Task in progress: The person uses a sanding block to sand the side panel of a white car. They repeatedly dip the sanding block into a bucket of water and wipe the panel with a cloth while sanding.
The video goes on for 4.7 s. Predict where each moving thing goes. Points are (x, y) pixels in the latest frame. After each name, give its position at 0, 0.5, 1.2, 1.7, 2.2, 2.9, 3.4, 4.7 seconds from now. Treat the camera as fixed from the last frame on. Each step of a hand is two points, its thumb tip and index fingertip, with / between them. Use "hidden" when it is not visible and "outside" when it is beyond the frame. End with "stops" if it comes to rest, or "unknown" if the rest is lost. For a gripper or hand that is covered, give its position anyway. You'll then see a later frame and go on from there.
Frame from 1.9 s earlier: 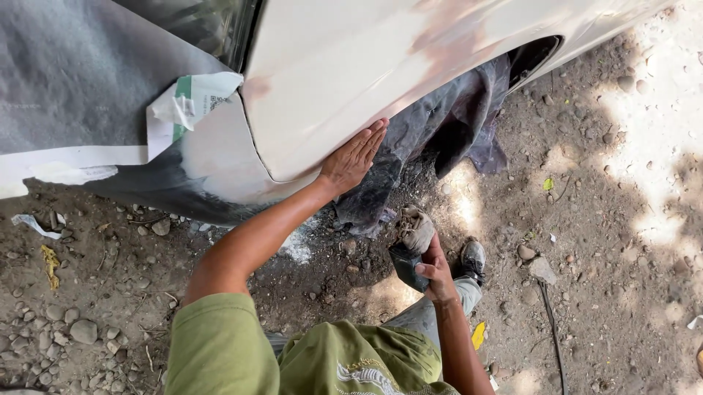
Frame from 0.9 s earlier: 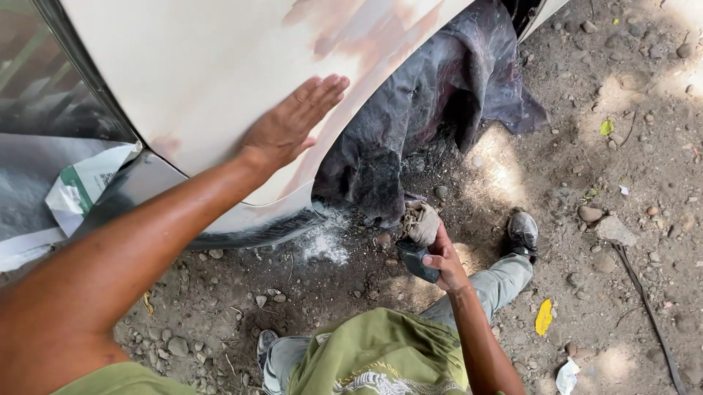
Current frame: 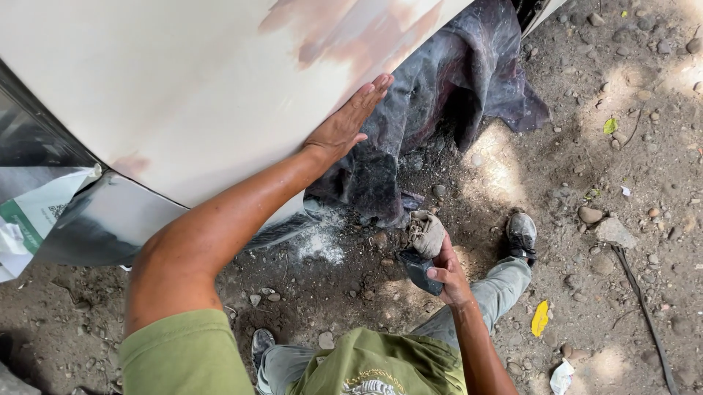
black sanding block wrapped in sandpaper: (421, 271) (403, 282) (322, 289) (324, 289) (322, 297) (382, 162) (418, 43) outside
crumpled beige-grey rag: (425, 234) (400, 242) (299, 267) (299, 265) (299, 270) (310, 193) hidden outside
left hand: (368, 142)/(390, 92) (383, 222)/(368, 178) (318, 266)/(302, 241) (318, 265)/(298, 237) (321, 277)/(299, 244) (343, 201)/(323, 197) outside outside
right hand: (430, 270)/(428, 220) (402, 278)/(405, 224) (323, 302)/(297, 253) (321, 303)/(300, 250) (311, 310)/(294, 263) (392, 168)/(396, 149) (410, 48)/(437, 21) outside

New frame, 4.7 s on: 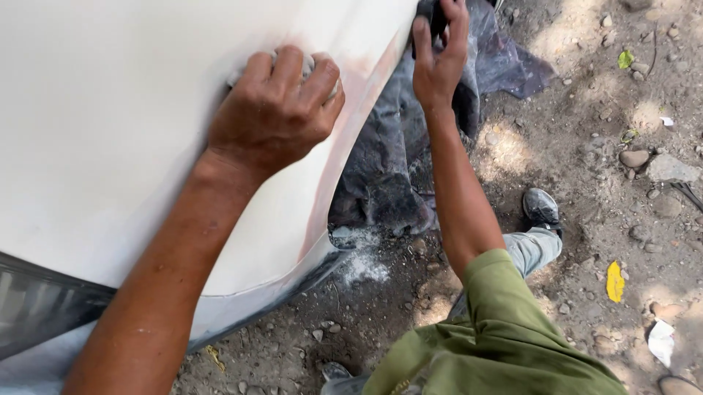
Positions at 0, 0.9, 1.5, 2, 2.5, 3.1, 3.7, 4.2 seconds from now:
black sanding block wrapped in sandpaper: (431, 20) (374, 66) (328, 180) (346, 151) (344, 169) (339, 160) (341, 161) (360, 155)
crumpled beige-grey rag: (288, 75) (256, 163) (250, 179) (247, 198) (260, 210) (275, 205) (269, 210) (268, 203)
left hand: (320, 82)/(307, 85) (296, 152)/(281, 169) (296, 180)/(282, 188) (290, 181)/(276, 194) (293, 199)/(299, 185) (288, 209)/(294, 198) (285, 204)/(288, 195) (282, 202)/(289, 192)
right hand: (411, 40)/(431, 17) (359, 79)/(385, 55) (323, 176)/(338, 156) (332, 163)/(345, 143) (359, 152)/(348, 156) (358, 146)/(346, 145) (358, 148)/(346, 147) (377, 138)/(361, 139)

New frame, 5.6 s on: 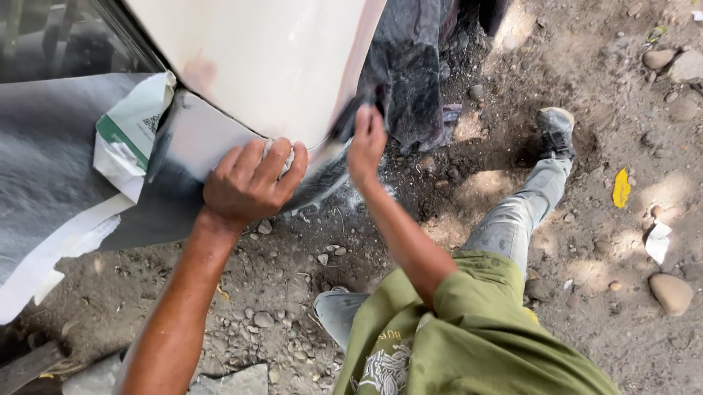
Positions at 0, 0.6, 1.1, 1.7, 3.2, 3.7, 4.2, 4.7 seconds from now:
black sanding block wrapped in sandpaper: (351, 118) (360, 95) (347, 112) (338, 114) (350, 117) (345, 139) (354, 120) (340, 157)
crumpled beige-grey rag: (279, 156) (270, 152) (272, 160) (264, 171) (258, 183) (259, 141) (262, 150) (266, 148)
left hand: (289, 150)/(294, 141) (287, 154)/(289, 146) (282, 154)/(286, 146) (282, 166)/(283, 158) (280, 176)/(273, 171) (277, 134)/(278, 129) (276, 140)/(281, 137) (283, 132)/(283, 131)
right hand: (365, 103)/(356, 99) (373, 90)/(371, 81) (359, 104)/(347, 102) (338, 121)/(347, 99) (353, 98)/(340, 109) (345, 123)/(334, 131) (360, 93)/(347, 106) (347, 134)/(340, 144)

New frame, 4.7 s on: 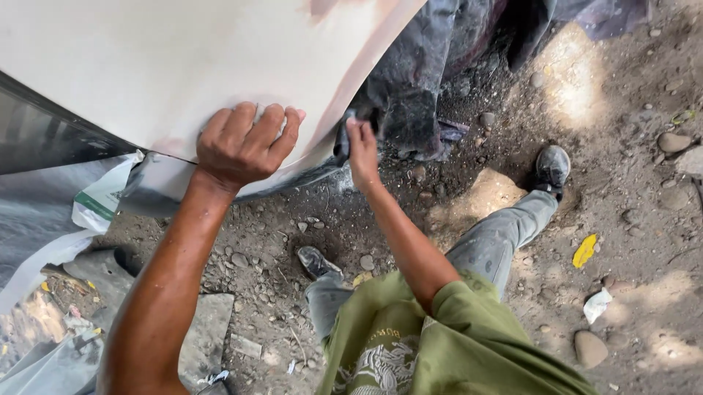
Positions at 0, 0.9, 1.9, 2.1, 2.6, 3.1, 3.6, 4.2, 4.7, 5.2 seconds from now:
black sanding block wrapped in sandpaper: (346, 136) (381, 76) (351, 113) (443, 0) (383, 77) (334, 134) (379, 88) (384, 86) (365, 114) (457, 40)
crumpled beige-grey rag: (267, 124) hidden hidden (257, 83) (277, 86) (284, 73) (291, 57) (297, 59) (296, 59) (297, 75)
left hand: (287, 108)/(288, 108) (314, 99)/(297, 117) (290, 62)/(299, 57) (271, 66)/(278, 66) (285, 77)/(292, 75) (311, 65)/(319, 55) (322, 58)/(316, 50) (323, 51)/(319, 47) (318, 53)/(319, 51) (317, 66)/(315, 64)
right hand: (357, 113)/(348, 122) (388, 60)/(368, 66) (385, 56)/(371, 54) outside/(425, 3) (417, 38)/(399, 37) (371, 88)/(355, 82) (410, 58)/(406, 64) (421, 52)/(409, 53) (404, 77)/(386, 77) (474, 30)/(453, 31)

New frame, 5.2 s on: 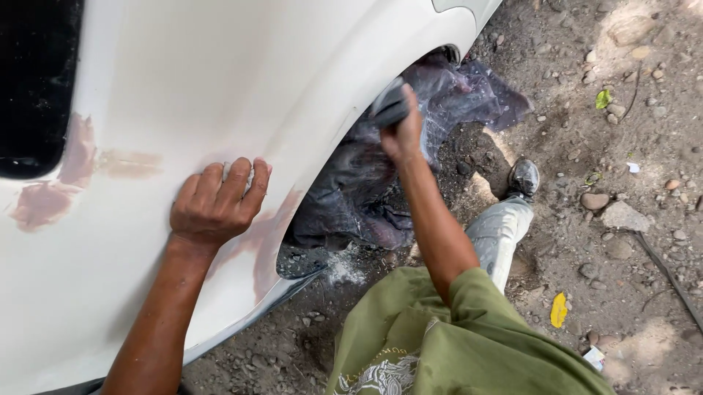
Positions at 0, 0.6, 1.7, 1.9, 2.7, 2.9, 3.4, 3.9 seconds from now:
black sanding block wrapped in sandpaper: (390, 104) (339, 180) (322, 238) (346, 205) (348, 219) (330, 255) (356, 200) (360, 165)
crumpled beige-grey rag: (237, 176) (244, 179) hidden hidden (260, 213) (264, 210) (270, 211) (265, 199)
left hand: (253, 164)/(251, 164) (251, 170)/(258, 162) (282, 186)/(276, 177) (286, 197)/(281, 186) (278, 208)/(277, 200) (280, 210)/(279, 201) (280, 207)/(282, 199) (279, 196)/(282, 190)
right hand: (401, 94)/(386, 98) (365, 127)/(354, 133) (338, 200)/(330, 197) (345, 187)/(336, 190) (346, 208)/(336, 209) (340, 226)/(333, 226) (365, 190)/(351, 190) (374, 151)/(355, 155)

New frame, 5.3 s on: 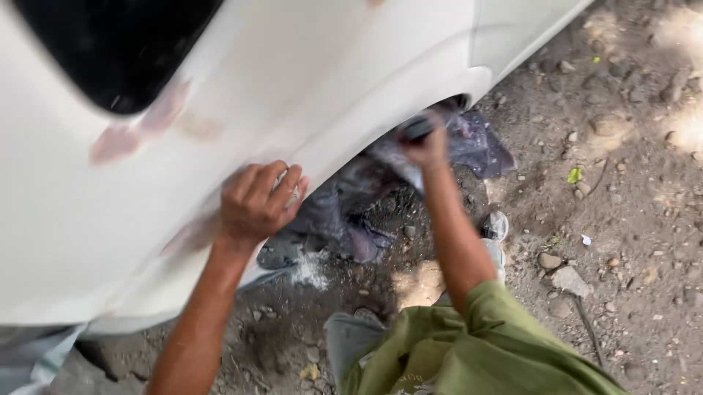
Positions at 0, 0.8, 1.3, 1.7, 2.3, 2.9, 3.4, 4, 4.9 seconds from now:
black sanding block wrapped in sandpaper: (415, 128) (371, 218) (461, 199) (468, 190) (327, 95) (258, 170) (268, 218) (352, 312) (340, 289)
crumpled beige-grey rag: (283, 184) (266, 238) (250, 135) (339, 63) (354, 253) (363, 362) (348, 372) outside hidden
left hand: (300, 183)/(295, 178) (249, 253)/(255, 244) (269, 122)/(243, 126) (356, 74)/(375, 52) (284, 298)/(277, 286) (366, 357)/(362, 350) (349, 364)/(350, 360) outside outside/(313, 385)
right hand: (409, 115)/(410, 115) (371, 196)/(364, 199) (468, 179)/(453, 182) (471, 172)/(462, 175) (300, 91)/(336, 12) (243, 165)/(258, 107) (264, 217)/(254, 189) (336, 309)/(347, 310) (327, 294)/(336, 286)

